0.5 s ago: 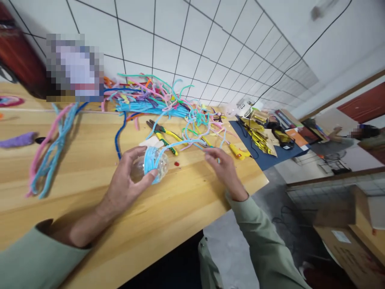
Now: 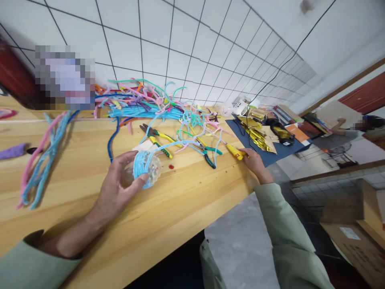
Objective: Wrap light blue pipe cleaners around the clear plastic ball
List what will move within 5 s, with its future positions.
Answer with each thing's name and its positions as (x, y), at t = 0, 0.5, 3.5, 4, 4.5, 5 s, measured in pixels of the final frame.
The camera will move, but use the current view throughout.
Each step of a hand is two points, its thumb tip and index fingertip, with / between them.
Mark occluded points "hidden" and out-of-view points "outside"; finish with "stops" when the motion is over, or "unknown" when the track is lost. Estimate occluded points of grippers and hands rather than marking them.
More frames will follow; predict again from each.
light blue pipe cleaner: (168, 147) (169, 147) (171, 148) (160, 148) (162, 149) (163, 147)
right hand: (245, 157)/(237, 150) (222, 138)/(225, 135) unknown

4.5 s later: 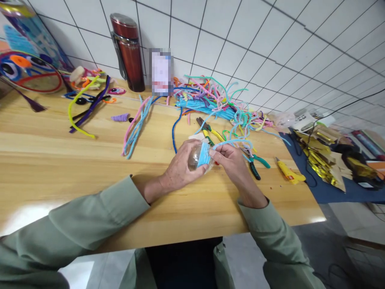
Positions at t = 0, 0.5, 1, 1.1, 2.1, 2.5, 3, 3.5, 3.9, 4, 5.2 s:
light blue pipe cleaner: (223, 144) (225, 142) (228, 141) (228, 141) (229, 142) (228, 142) (228, 137) (228, 141) (226, 141) (226, 140) (223, 137)
right hand: (207, 151)/(212, 156) (207, 151)/(212, 154) (208, 151)/(210, 153) (208, 150)/(210, 153) (210, 150)/(209, 155) (208, 151)/(209, 154) (207, 150)/(211, 150) (208, 153)/(210, 154) (210, 156)/(209, 157) (211, 157)/(209, 158) (211, 163)/(206, 157)

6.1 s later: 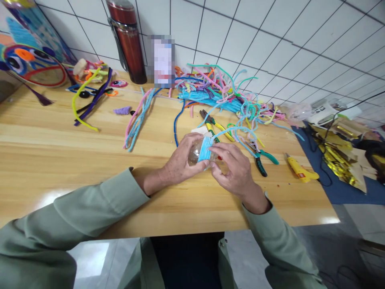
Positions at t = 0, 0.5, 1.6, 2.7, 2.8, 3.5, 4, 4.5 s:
left hand: (208, 163)/(206, 140) (205, 158)/(204, 138) (203, 154)/(202, 140) (205, 154)/(200, 141) (205, 154)/(200, 141) (206, 158)/(198, 136) (206, 158)/(200, 131) (206, 158)/(203, 134)

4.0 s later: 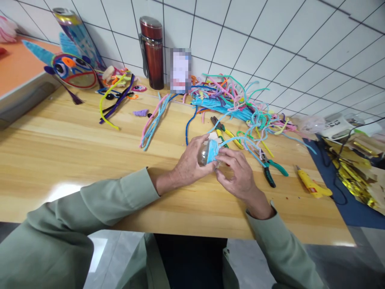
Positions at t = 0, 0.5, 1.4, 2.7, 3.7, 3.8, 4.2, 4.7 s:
left hand: (215, 163)/(212, 137) (216, 163)/(214, 140) (215, 165)/(213, 141) (213, 161)/(213, 141) (213, 163)/(213, 139) (213, 163)/(213, 139) (213, 164)/(215, 139) (213, 165)/(216, 144)
right hand: (217, 167)/(213, 158) (218, 167)/(213, 158) (218, 169)/(216, 154) (217, 168)/(214, 151) (216, 168)/(214, 152) (216, 168)/(213, 153) (216, 169)/(215, 149) (217, 169)/(217, 152)

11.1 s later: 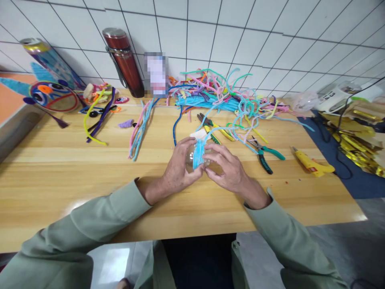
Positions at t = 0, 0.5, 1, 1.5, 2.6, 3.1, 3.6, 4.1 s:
clear plastic ball with light blue wrapping: (198, 155) (197, 155) (198, 155) (200, 157) (200, 158) (203, 162) (199, 160) (200, 160)
yellow hot glue gun: (312, 164) (312, 164) (312, 164) (312, 164) (312, 164) (310, 163) (366, 149) (236, 131)
light blue pipe cleaner: (218, 128) (218, 129) (218, 130) (219, 128) (208, 123) (212, 129) (213, 132) (212, 134)
right hand: (207, 166)/(201, 159) (208, 166)/(201, 161) (208, 166)/(202, 150) (211, 163)/(204, 148) (269, 149)/(266, 142) (320, 167)/(314, 165) (337, 157)/(345, 156) (229, 144)/(219, 142)

